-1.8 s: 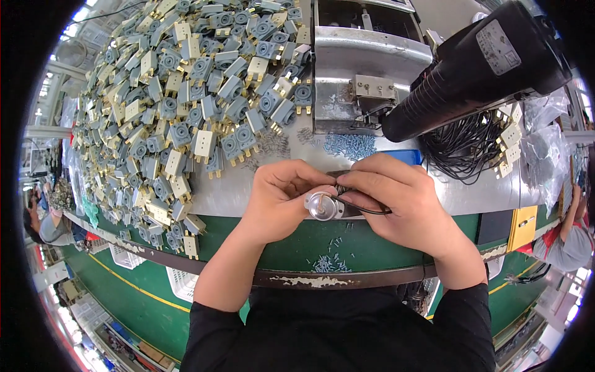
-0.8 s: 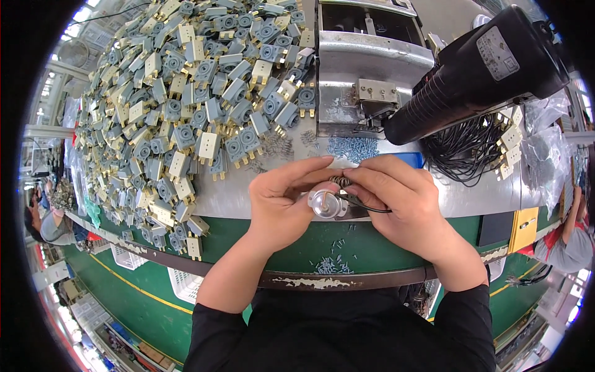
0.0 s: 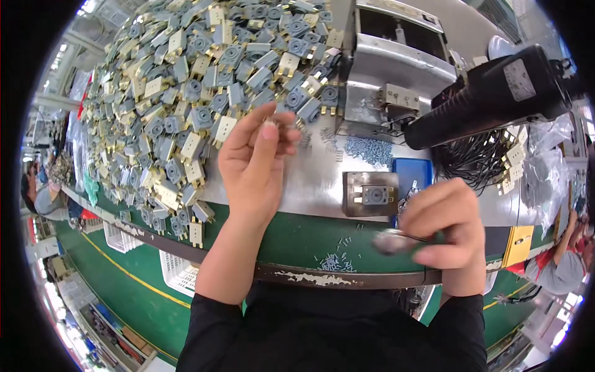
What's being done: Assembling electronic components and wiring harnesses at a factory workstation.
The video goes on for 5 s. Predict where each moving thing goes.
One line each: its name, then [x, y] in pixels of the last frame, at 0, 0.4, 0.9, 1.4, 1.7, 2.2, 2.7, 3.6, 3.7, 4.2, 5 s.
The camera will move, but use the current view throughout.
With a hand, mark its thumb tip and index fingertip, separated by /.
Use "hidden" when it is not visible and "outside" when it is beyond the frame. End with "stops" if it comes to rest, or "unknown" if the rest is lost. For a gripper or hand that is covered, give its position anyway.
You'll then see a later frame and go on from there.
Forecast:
round metal cap with black lead: [390, 242] [498, 201] [472, 194] [372, 186] [370, 190] [375, 193] stops
small coil spring: [272, 122] [324, 157] [374, 193] hidden hidden hidden hidden hidden hidden hidden hidden
left hand: [265, 127]/[267, 103] [367, 200]/[369, 183] [377, 205]/[373, 188] [370, 202]/[375, 168] [373, 206]/[376, 177] [378, 206]/[379, 184] [376, 209]/[381, 188] [374, 206]/[380, 184] [375, 207]/[379, 186] [376, 206]/[375, 187] [375, 206]/[384, 186]
right hand: [416, 267]/[412, 241] [495, 218]/[470, 214] [470, 222]/[457, 196] [401, 205]/[399, 194] [407, 189]/[402, 180] [405, 194]/[401, 186] [405, 196]/[400, 187] [400, 183]/[398, 179] [396, 190]/[394, 186] [397, 185]/[393, 165] [556, 186]/[528, 83]

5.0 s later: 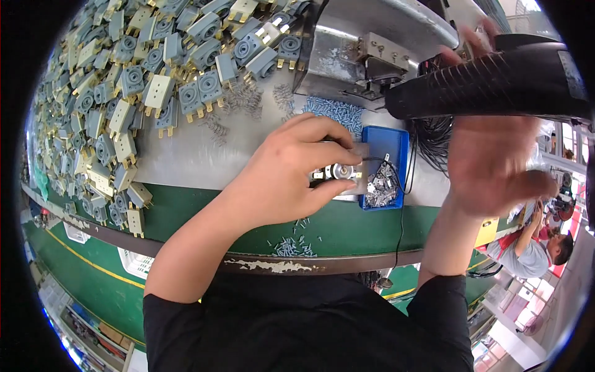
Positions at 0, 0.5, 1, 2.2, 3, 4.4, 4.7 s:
black electric screwdriver: [493, 86] [515, 60] [501, 43] [483, 180] [470, 196] [510, 48] [493, 159]

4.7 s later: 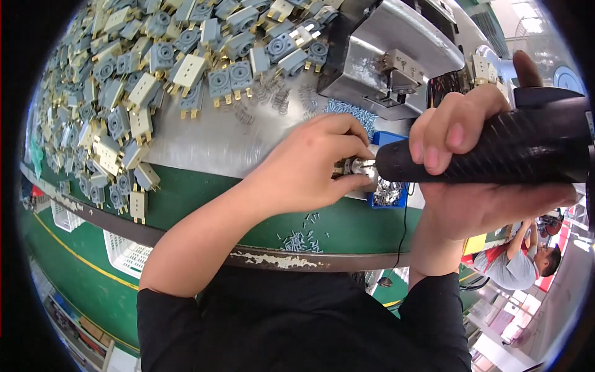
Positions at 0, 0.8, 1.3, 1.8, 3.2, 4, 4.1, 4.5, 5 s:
black electric screwdriver: [491, 149] [461, 164] [450, 170] [507, 97] [501, 91] stops
round metal cap with black lead: [361, 167] [356, 167] [352, 165] [361, 174] [429, 195] hidden hidden hidden hidden
gray and cream switch block: [349, 167] [349, 167] [349, 167] [349, 175] [434, 203] hidden hidden hidden hidden
round metal cap with black lead: hidden hidden hidden hidden hidden hidden hidden [401, 208] [307, 178]
left hand: [363, 180]/[363, 158] [364, 183]/[360, 159] [361, 183]/[360, 160] [359, 187]/[373, 159] [359, 211]/[352, 164] [356, 217]/[356, 202] [356, 217]/[356, 200] [354, 246]/[369, 170] [332, 186]/[307, 165]
right hand: [579, 228]/[501, 32] [537, 246]/[480, 72] [510, 281]/[478, 97] [560, 134]/[489, 36] [429, 183]/[441, 177] [399, 241]/[410, 222] [407, 242]/[407, 222] [414, 186]/[421, 184] [363, 190]/[362, 174]

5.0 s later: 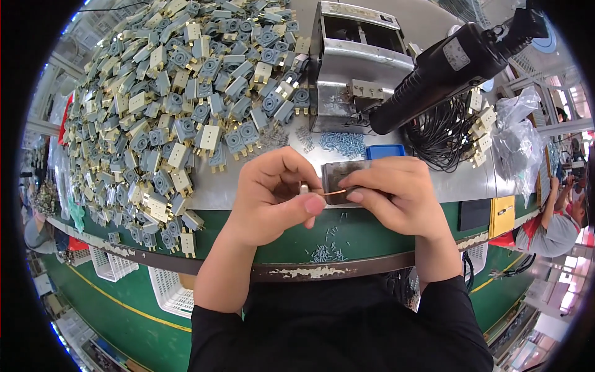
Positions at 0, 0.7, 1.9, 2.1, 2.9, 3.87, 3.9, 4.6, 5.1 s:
round metal cap with black lead: [305, 195] [352, 206] [338, 224] [341, 215] [344, 184] [343, 186] [345, 186] [334, 178] [343, 173]
left hand: [319, 196]/[304, 187] [346, 207]/[364, 195] [344, 257]/[338, 214] [348, 240]/[333, 206] [330, 180]/[334, 171] [348, 193]/[341, 173] [348, 195]/[342, 173] [340, 188]/[333, 169] [342, 199]/[337, 145]
right hand: [352, 196]/[346, 184] [382, 216]/[377, 199] [359, 219]/[371, 212] [360, 210]/[367, 207] [361, 202]/[354, 174] [372, 188]/[355, 172] [372, 187]/[355, 172] [369, 196]/[348, 165] [372, 184]/[366, 155]

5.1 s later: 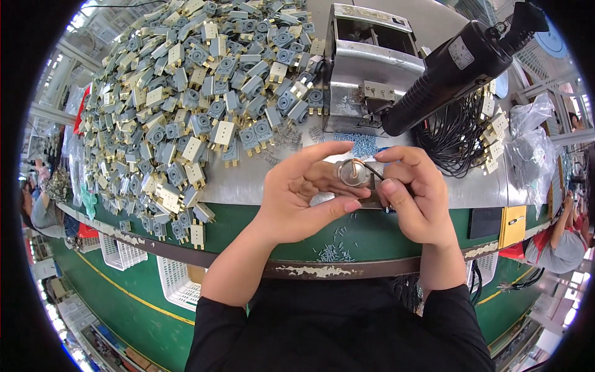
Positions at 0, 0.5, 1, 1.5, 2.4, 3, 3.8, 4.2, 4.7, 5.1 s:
round metal cap with black lead: [352, 172] [351, 176] [353, 194] [405, 228] [491, 200] [505, 212] [495, 229] [493, 230] [399, 230] [412, 233]
gray and cream switch block: [223, 133] [223, 133] [223, 133] [223, 132] [335, 163] [365, 181] stops
left hand: [350, 198]/[347, 144] [351, 192]/[356, 152] [353, 214]/[360, 168] [233, 133]/[216, 120] [326, 179]/[318, 124] [360, 192]/[360, 182] [361, 162]/[375, 153] [351, 160]/[372, 150] [341, 148]/[349, 139] [355, 182]/[363, 170]
right hand: [381, 184]/[376, 155] [383, 181]/[368, 163] [380, 207]/[369, 172] [402, 185]/[403, 172] [422, 167]/[422, 163] [427, 168]/[429, 165] [426, 168]/[431, 162] [430, 170]/[433, 164] [421, 198]/[417, 198] [431, 241]/[422, 222]

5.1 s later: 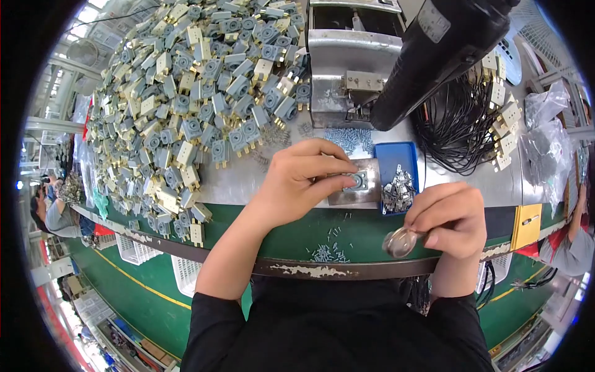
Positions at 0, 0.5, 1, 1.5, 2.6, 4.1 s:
round metal cap with black lead: [400, 243] [471, 130] [388, 141] [352, 174] [358, 183] [357, 181]
left hand: [344, 183]/[352, 170] [354, 192]/[358, 177] [356, 202]/[358, 164] [352, 190]/[356, 160] [359, 194]/[359, 171] [362, 195]/[361, 172]
right hand: [420, 254]/[413, 231] [472, 168]/[456, 141] [413, 182]/[405, 159] [389, 181]/[381, 168] [387, 182]/[380, 176] [377, 172]/[379, 154]

